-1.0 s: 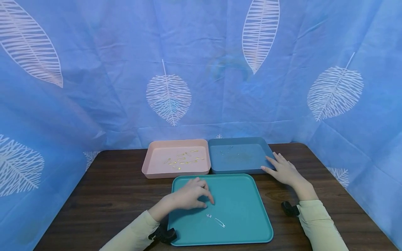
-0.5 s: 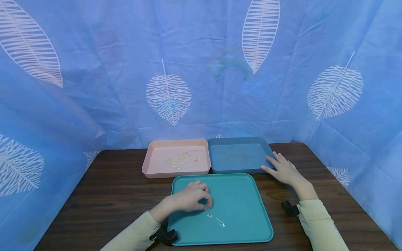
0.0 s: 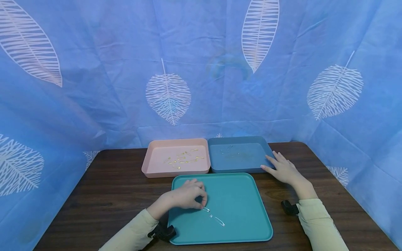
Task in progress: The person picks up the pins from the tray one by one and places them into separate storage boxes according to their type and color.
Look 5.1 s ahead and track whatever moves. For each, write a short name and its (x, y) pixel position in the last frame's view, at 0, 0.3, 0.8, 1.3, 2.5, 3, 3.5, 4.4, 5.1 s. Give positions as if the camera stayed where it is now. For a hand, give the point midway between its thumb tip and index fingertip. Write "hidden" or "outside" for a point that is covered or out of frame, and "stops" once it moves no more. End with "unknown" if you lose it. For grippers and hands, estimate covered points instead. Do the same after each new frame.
small silver safety pin: (206, 209) (207, 210) (208, 202) (212, 190) (228, 169) (232, 161) (233, 155) (228, 160) (228, 160)
left hand: (207, 209) (207, 208) (208, 201) (214, 191) (230, 168) (235, 160) (234, 155) (232, 153) (229, 155)

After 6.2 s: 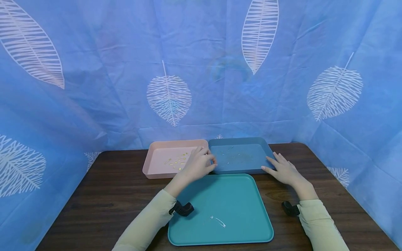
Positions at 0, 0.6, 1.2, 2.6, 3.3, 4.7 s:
small silver safety pin: (210, 215) (210, 215) (210, 215) (208, 218) (205, 210) (215, 174)
left hand: (221, 165) (219, 179) (218, 200) (210, 217) (205, 209) (217, 173)

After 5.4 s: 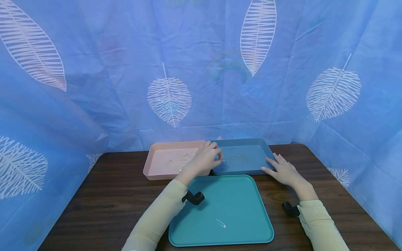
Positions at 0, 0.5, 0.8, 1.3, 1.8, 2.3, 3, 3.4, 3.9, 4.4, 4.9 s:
left hand: (225, 160) (227, 157) (228, 155) (227, 156) (227, 156) (226, 157) (220, 164) (220, 173) (218, 185) (219, 202) (223, 215)

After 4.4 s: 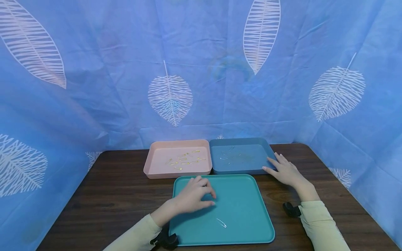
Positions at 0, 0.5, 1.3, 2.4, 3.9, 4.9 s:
left hand: (220, 202) (224, 215) (223, 224) (234, 209) (250, 167) (247, 159)

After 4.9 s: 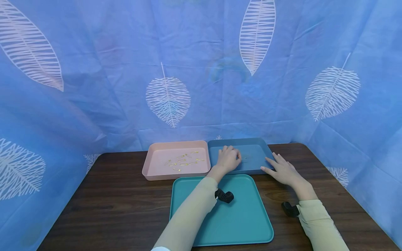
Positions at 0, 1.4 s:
left hand: (245, 159) (236, 156)

